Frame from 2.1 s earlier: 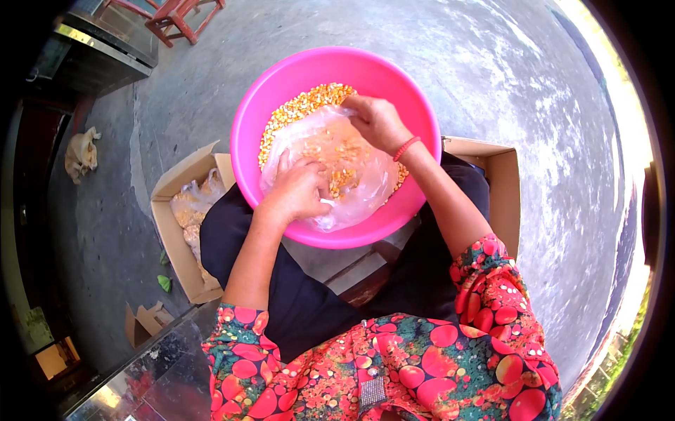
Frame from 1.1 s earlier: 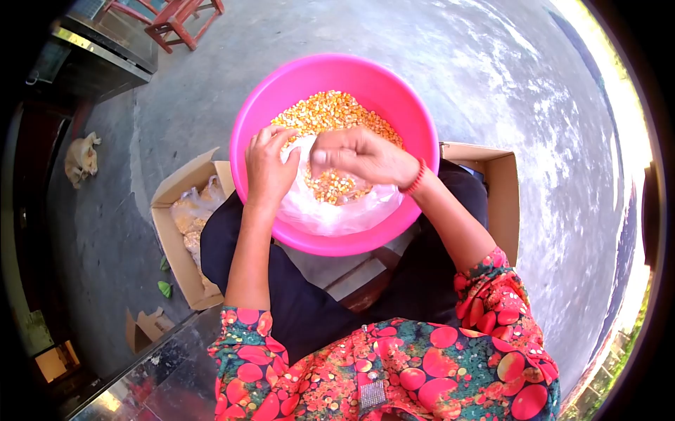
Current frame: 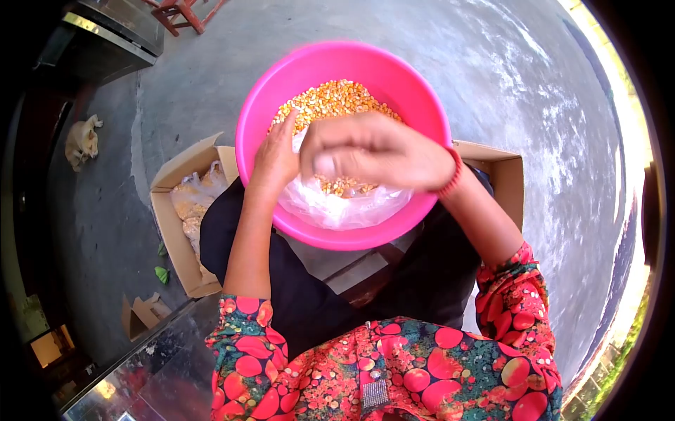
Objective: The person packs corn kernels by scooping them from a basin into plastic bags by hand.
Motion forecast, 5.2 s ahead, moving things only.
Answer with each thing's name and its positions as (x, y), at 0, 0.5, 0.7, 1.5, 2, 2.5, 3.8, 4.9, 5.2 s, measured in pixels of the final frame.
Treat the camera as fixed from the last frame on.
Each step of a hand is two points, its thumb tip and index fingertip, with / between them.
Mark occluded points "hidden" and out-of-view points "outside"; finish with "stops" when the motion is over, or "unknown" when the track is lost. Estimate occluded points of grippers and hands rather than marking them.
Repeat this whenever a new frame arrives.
clear plastic bag of corn kernels: (342, 196) (348, 178) (351, 181) (352, 180) (350, 187) (355, 181) (351, 186) (349, 162) (354, 170)
left hand: (311, 148)/(292, 110) (321, 167)/(305, 121) (323, 162)/(310, 121) (320, 171)/(333, 149) (315, 167)/(323, 145) (324, 184)/(332, 153) (311, 177)/(329, 154) (294, 143)/(309, 106) (322, 164)/(333, 130)
right hand: (322, 173)/(314, 176) (351, 122)/(346, 98) (347, 133)/(341, 118) (353, 88)/(348, 95) (342, 172)/(333, 178) (373, 105)/(370, 98) (348, 158)/(339, 161) (362, 137)/(366, 131) (375, 120)/(370, 116)

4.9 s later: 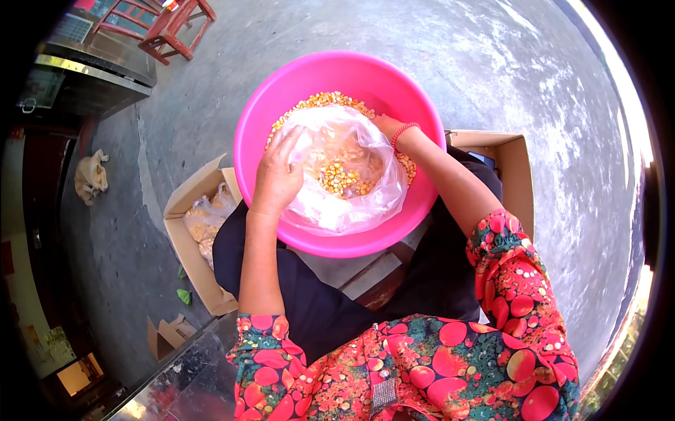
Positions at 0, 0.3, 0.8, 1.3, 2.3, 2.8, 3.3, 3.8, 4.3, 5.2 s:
clear plastic bag of corn kernels: (344, 171) (351, 177) (351, 183) (353, 186) stops
left hand: (288, 159)/(297, 122) (318, 175)/(325, 141) (318, 176)/(323, 145) (325, 179)/(330, 149) (327, 183)/(330, 156) (327, 184)/(330, 157) (328, 183)/(326, 163) (327, 181)/(331, 159) stops
right hand: (357, 143)/(361, 135) (368, 123)/(362, 120) (343, 156)/(333, 157) (357, 119)/(346, 105) (353, 136)/(350, 136) (339, 117)/(338, 123) (330, 154)/(327, 160) (357, 119)/(354, 117) (370, 136)/(358, 126) (360, 114)/(353, 115)

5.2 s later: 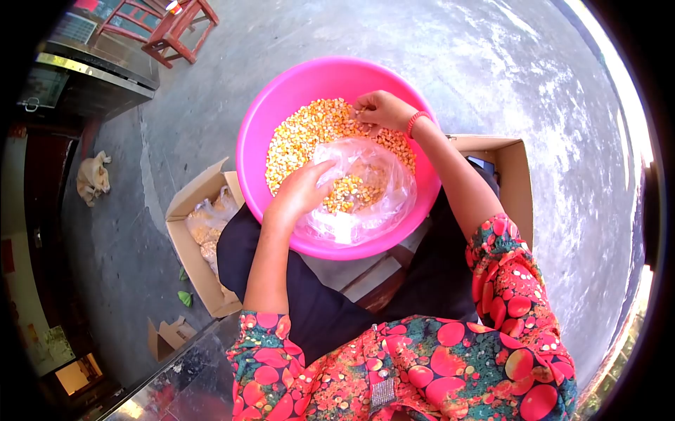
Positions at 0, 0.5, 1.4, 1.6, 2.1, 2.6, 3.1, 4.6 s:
clear plastic bag of corn kernels: (359, 189) (357, 191) (354, 190) (356, 191) (352, 186) (348, 178) (355, 187) (357, 190)
left hand: (330, 187)/(334, 163) (325, 188)/(331, 165) (322, 182)/(328, 159) (324, 183)/(329, 160) (314, 177)/(322, 154) (293, 158)/(308, 142) (310, 169)/(326, 156) (326, 182)/(331, 166)
right hand: (361, 120)/(354, 121) (355, 140)/(347, 145) (376, 140)/(367, 139) (367, 124)/(358, 124) (357, 134)/(350, 124) (368, 131)/(364, 128) (367, 154)/(361, 146) (338, 127)/(333, 132)

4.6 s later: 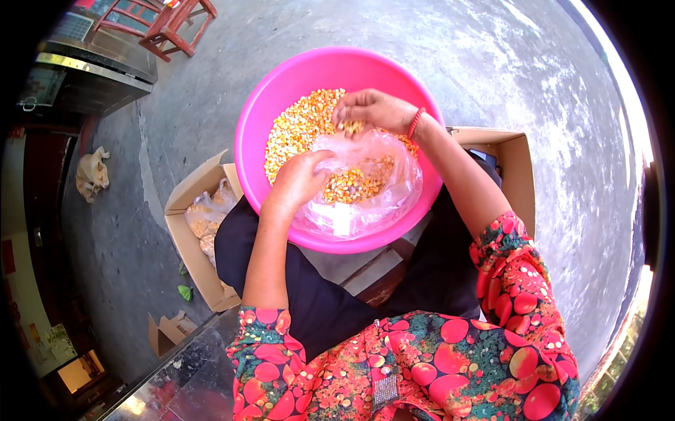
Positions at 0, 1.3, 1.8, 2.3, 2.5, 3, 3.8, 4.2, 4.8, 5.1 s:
left hand: (327, 174)/(331, 157) (325, 161)/(341, 150) (312, 162)/(318, 153) (312, 157)/(322, 148) (309, 159)/(322, 150) (308, 152)/(326, 136) (323, 177)/(335, 171) (338, 173)/(336, 140) (326, 168)/(327, 156) (322, 163)/(323, 148)
right hand: (339, 117)/(334, 123) (369, 132)/(361, 128) (354, 156)/(345, 156) (333, 145)/(346, 138) (346, 136)/(346, 135) (344, 132)/(336, 129) (370, 111)/(363, 105) (374, 135)/(355, 125) (361, 120)/(358, 118) (343, 153)/(334, 152)

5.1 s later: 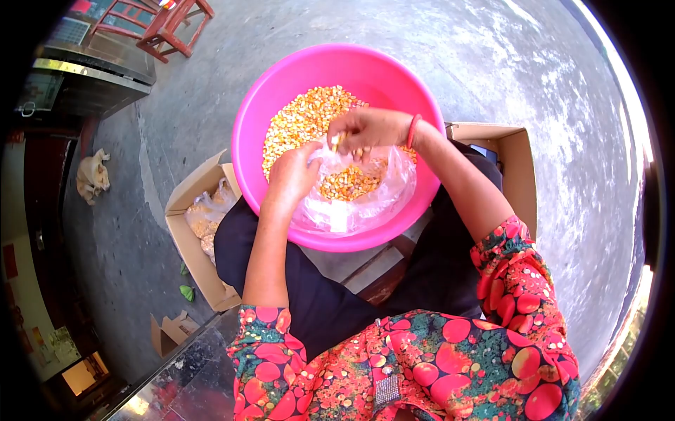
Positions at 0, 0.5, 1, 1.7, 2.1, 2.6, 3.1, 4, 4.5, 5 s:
left hand: (320, 162)/(321, 147) (322, 164)/(324, 148) (326, 164)/(330, 150) (319, 159)/(321, 144) (317, 155)/(320, 139) (322, 152)/(310, 120) (306, 154)/(306, 135) (338, 164)/(335, 160) (326, 157)/(333, 147) (328, 166)/(333, 154)
right hand: (340, 152)/(331, 151) (350, 108)/(338, 98) (341, 132)/(334, 127) (342, 162)/(334, 163) (350, 162)/(344, 163) (349, 146)/(344, 136) (347, 137)/(341, 136) (357, 142)/(348, 135) (345, 95)/(339, 102) (348, 124)/(338, 123)

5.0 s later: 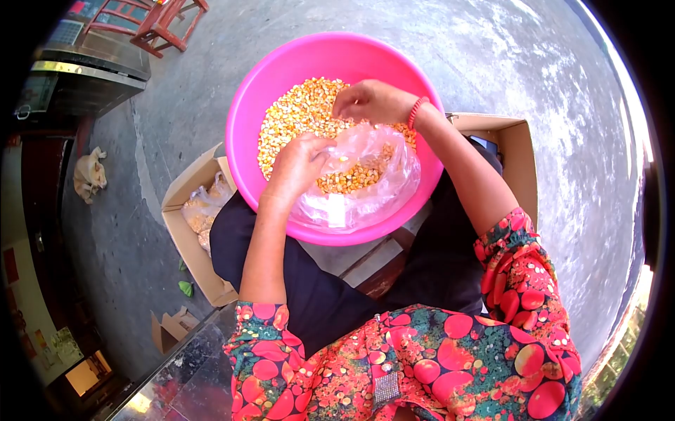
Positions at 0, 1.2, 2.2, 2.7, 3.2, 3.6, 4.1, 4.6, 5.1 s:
left hand: (325, 157)/(330, 145) (321, 151)/(326, 139) (312, 140)/(311, 122) (327, 160)/(335, 150) (329, 155)/(343, 137) (315, 148)/(326, 135) (324, 157)/(337, 144) (341, 164)/(346, 147) (322, 138)/(315, 134)
right hand: (345, 114)/(334, 113) (333, 144)/(326, 142) (354, 123)/(350, 117) (369, 119)/(361, 107) (359, 124)/(354, 120) (340, 133)/(335, 134) (347, 110)/(340, 112) (339, 138)/(328, 122) (331, 102)/(329, 104)

